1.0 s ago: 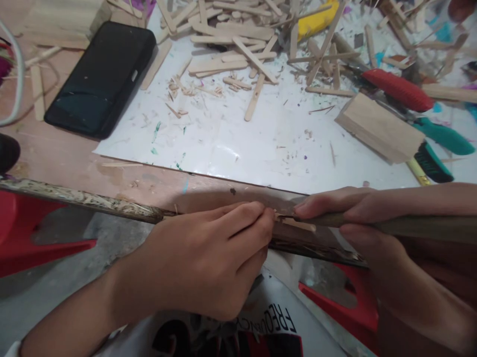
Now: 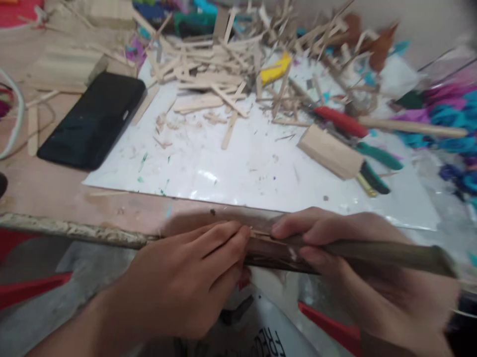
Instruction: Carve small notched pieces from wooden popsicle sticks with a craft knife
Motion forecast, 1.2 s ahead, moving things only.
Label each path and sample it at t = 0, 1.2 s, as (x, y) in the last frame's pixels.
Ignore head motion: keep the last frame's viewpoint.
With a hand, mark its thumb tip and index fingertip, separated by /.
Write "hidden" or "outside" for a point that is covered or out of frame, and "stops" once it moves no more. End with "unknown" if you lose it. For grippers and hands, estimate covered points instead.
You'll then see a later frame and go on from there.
right hand: (300, 245)/(305, 233) (236, 119)/(235, 96)

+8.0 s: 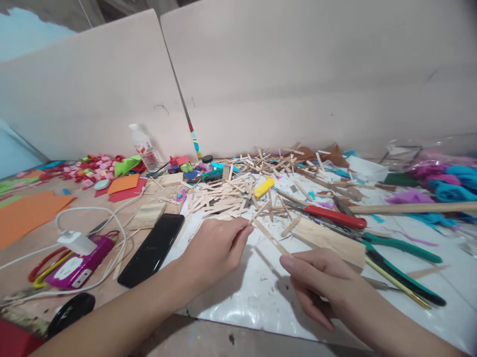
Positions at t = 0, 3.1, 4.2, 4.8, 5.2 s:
notched popsicle stick: (272, 239) (258, 258) (264, 252) (253, 260) (253, 260)
left hand: (247, 229)/(242, 244) (242, 241)/(231, 250) (260, 264)/(248, 260) (256, 248)/(242, 250) (230, 195)/(230, 196)
right hand: (275, 251)/(314, 307) (287, 229)/(305, 264) (278, 250)/(269, 238) (279, 247)/(280, 239) (307, 212)/(309, 206)

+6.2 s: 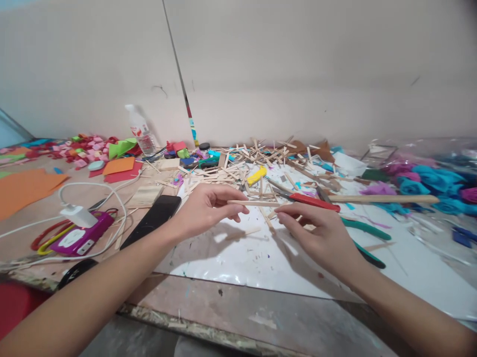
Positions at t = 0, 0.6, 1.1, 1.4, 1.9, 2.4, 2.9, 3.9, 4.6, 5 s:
craft knife with olive handle: (303, 240) (303, 240) (303, 240) (303, 240) (303, 240) (303, 240) (303, 240) (303, 240) (303, 240) (313, 247)
plain popsicle stick: (253, 202) (176, 165) (202, 185) (213, 193) hidden hidden hidden hidden hidden hidden
wooden popsicle stick: (276, 211) (276, 211) (276, 211) (276, 211) (276, 211) (275, 213) (273, 217) (263, 242) (275, 311) (272, 306)
left hand: (249, 208)/(249, 204) (179, 158)/(171, 167) unknown
right hand: (277, 214)/(275, 216) (289, 205)/(283, 206) (288, 206)/(283, 207) (293, 202)/(288, 203) (299, 194)/(300, 190) (266, 226)/(264, 210) (283, 226)/(274, 228) unknown

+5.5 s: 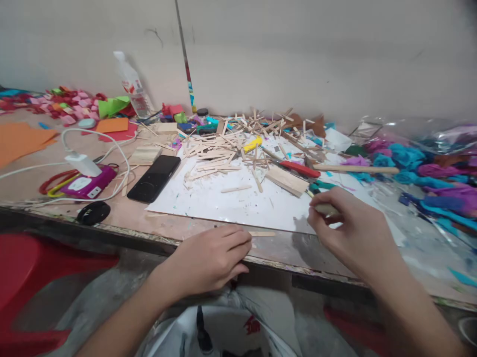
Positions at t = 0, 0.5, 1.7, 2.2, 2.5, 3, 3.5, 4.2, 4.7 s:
craft knife with olive handle: (325, 209) (305, 234) (304, 264) (301, 277) (302, 281) (296, 280) (294, 279) (290, 276) (287, 283)
left hand: (248, 268)/(250, 252) (244, 265)/(250, 255) (242, 262)/(249, 253) (239, 262)/(245, 259) unknown
right hand: (307, 211)/(313, 211) (275, 230)/(276, 231) (274, 248)/(275, 244) (270, 253)/(266, 248) (271, 256)/(266, 247) (272, 256)/(262, 245) (270, 258)/(260, 248) (263, 252)/(259, 247) (261, 252)/(257, 251)

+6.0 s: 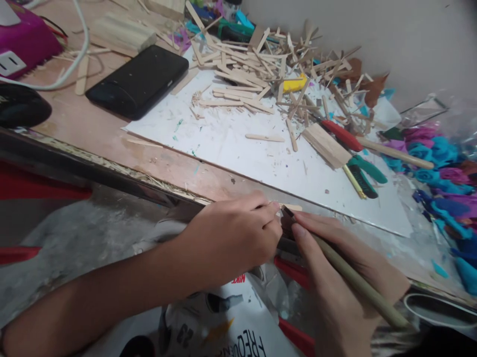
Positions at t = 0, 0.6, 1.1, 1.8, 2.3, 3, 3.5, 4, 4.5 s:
craft knife with olive handle: (345, 270) (341, 274) (337, 279) (365, 215) (358, 213) (358, 217) (360, 214) (360, 214) (359, 221)
wooden popsicle stick: (285, 206) (285, 207) (284, 207) (281, 215) stops
left hand: (261, 229)/(269, 222) (262, 229)/(268, 225) (261, 227)/(267, 228) (261, 230)/(263, 230) (264, 228)/(267, 231) (262, 230)/(265, 232) (269, 227)/(265, 235) (263, 226)/(259, 237) (266, 231)/(265, 232)
right hand: (297, 229)/(291, 222) (293, 225)/(289, 223) (289, 229)/(289, 228) (308, 218)/(304, 209) (302, 223)/(293, 209) (302, 225)/(295, 212) (302, 223)/(298, 208) (303, 224)/(296, 209) (306, 227)/(293, 216)

